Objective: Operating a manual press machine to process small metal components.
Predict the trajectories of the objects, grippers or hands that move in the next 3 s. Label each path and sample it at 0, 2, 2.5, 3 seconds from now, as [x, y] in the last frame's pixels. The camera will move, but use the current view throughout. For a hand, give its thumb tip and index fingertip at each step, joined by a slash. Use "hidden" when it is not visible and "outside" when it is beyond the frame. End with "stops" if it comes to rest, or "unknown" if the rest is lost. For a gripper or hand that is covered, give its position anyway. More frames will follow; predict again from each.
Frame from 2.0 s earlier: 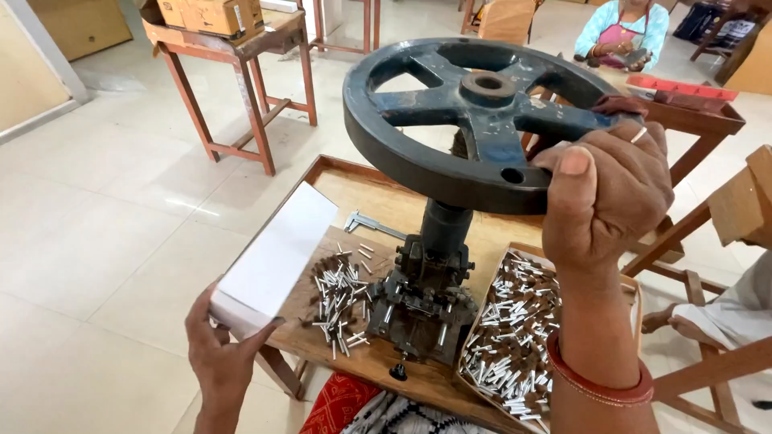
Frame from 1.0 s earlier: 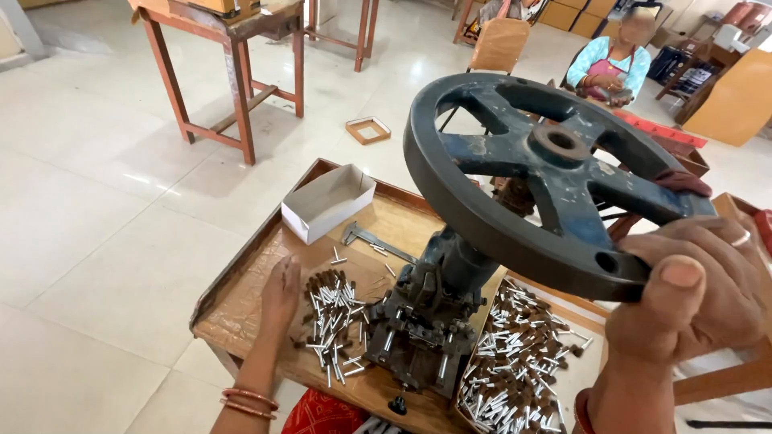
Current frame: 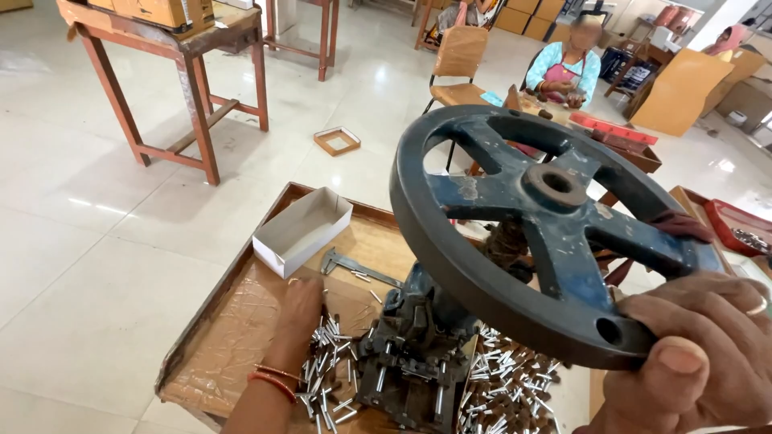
left hand: [318, 291]/[317, 292] [318, 345]/[312, 328] [360, 406]/[339, 352] [315, 332]/[309, 321]

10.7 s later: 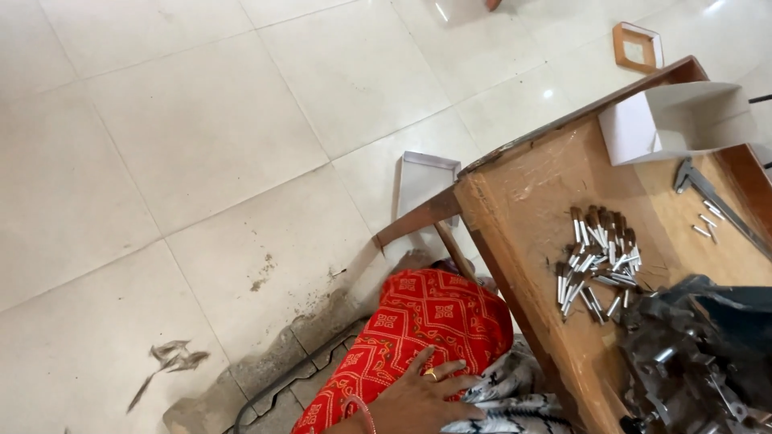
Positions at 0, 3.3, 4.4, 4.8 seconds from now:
left hand: outside/[478, 418] [346, 319]/[344, 318] [482, 321]/[471, 308] [502, 331]/[500, 314]

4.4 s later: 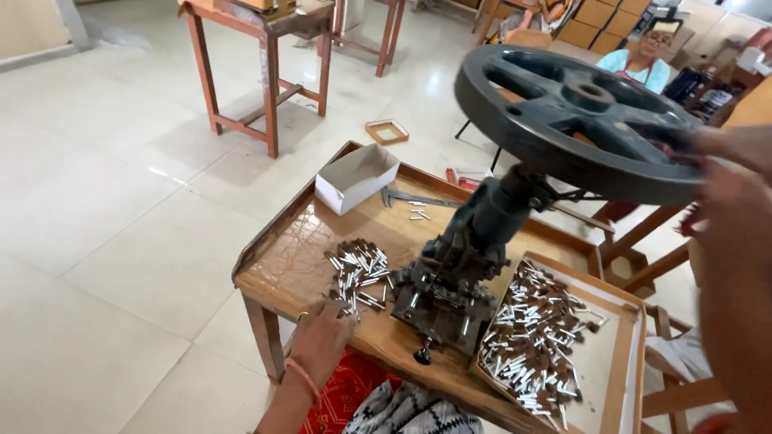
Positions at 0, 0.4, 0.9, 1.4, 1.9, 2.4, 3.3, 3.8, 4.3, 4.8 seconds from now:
blue press flywheel: [587, 94] [706, 101] outside outside outside outside outside outside outside outside
small brush with metal stem: hidden hidden [381, 279] [384, 239] [475, 276] hidden hidden [524, 299] hidden hidden
small brush with metal stem: hidden hidden hidden hidden hidden hidden hidden hidden [394, 246] [492, 282]
left hand: [356, 313]/[349, 304] [377, 315]/[374, 302] [376, 282]/[373, 267] [385, 246]/[380, 240] [472, 282]/[468, 274] [467, 313]/[464, 274] [490, 299]/[495, 282] [500, 305]/[524, 306] [388, 251]/[383, 243] [487, 288]/[485, 282]
right hand: [692, 193]/[668, 174] [569, 131]/[610, 151] outside outside outside outside outside outside unknown

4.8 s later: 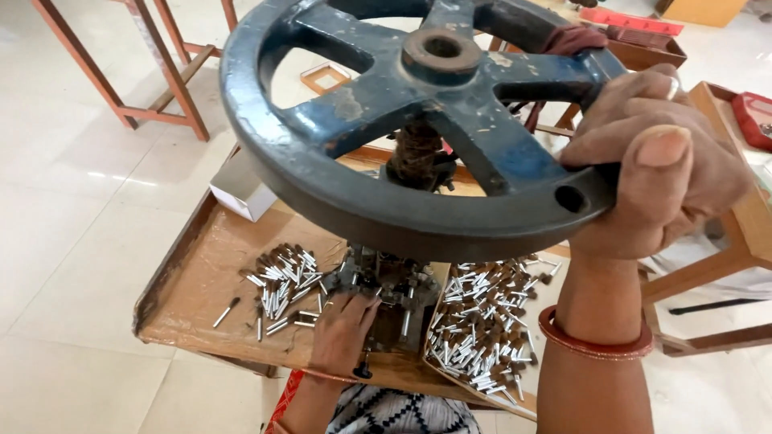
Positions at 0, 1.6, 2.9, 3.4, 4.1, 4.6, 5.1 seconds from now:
blue press flywheel: [442, 52] hidden [462, 45] [459, 58] [447, 62] [442, 64] [456, 47]
small brush with metal stem: hidden hidden [283, 321] [283, 321] [283, 321] [325, 316] hidden
left hand: [374, 304]/[370, 300] [211, 333]/[202, 330] [393, 331]/[383, 289] [392, 316]/[384, 292] [354, 335]/[346, 344] [318, 325]/[315, 318] [398, 327]/[376, 286]

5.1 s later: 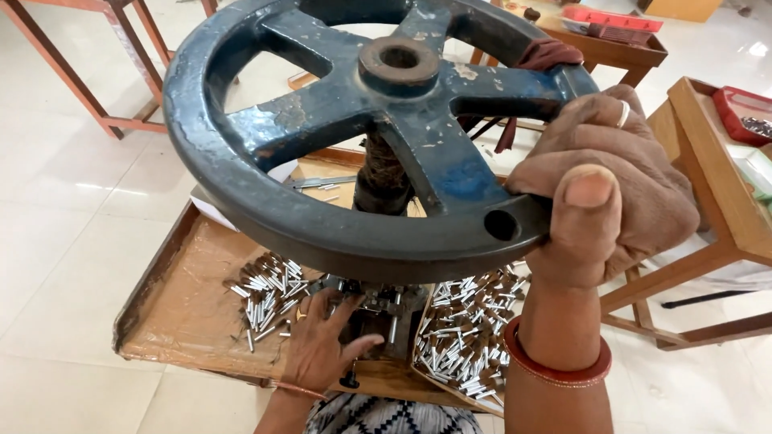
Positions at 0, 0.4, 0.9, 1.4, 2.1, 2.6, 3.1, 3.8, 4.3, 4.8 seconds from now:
blue press flywheel: [398, 63] [411, 58] [383, 70] [417, 66] [398, 65] [417, 54] [408, 45] [436, 49] hidden hidden
small brush with metal stem: hidden hidden hidden hidden [355, 309] [373, 295] [370, 292] hidden hidden hidden
left hand: [380, 340]/[357, 299] [380, 346]/[367, 302] [380, 323]/[369, 305] [393, 341]/[395, 332] [348, 323]/[344, 318] [380, 340]/[366, 300] [380, 330]/[366, 299] [417, 329]/[431, 317] [220, 322]/[212, 319] [249, 343]/[238, 341]
right hand: [594, 186]/[516, 179] [605, 176]/[528, 175] [333, 193]/[382, 214] [597, 174]/[549, 176] [559, 176]/[516, 177] [605, 169]/[530, 184] [512, 157]/[489, 190] [632, 155]/[583, 177] unknown

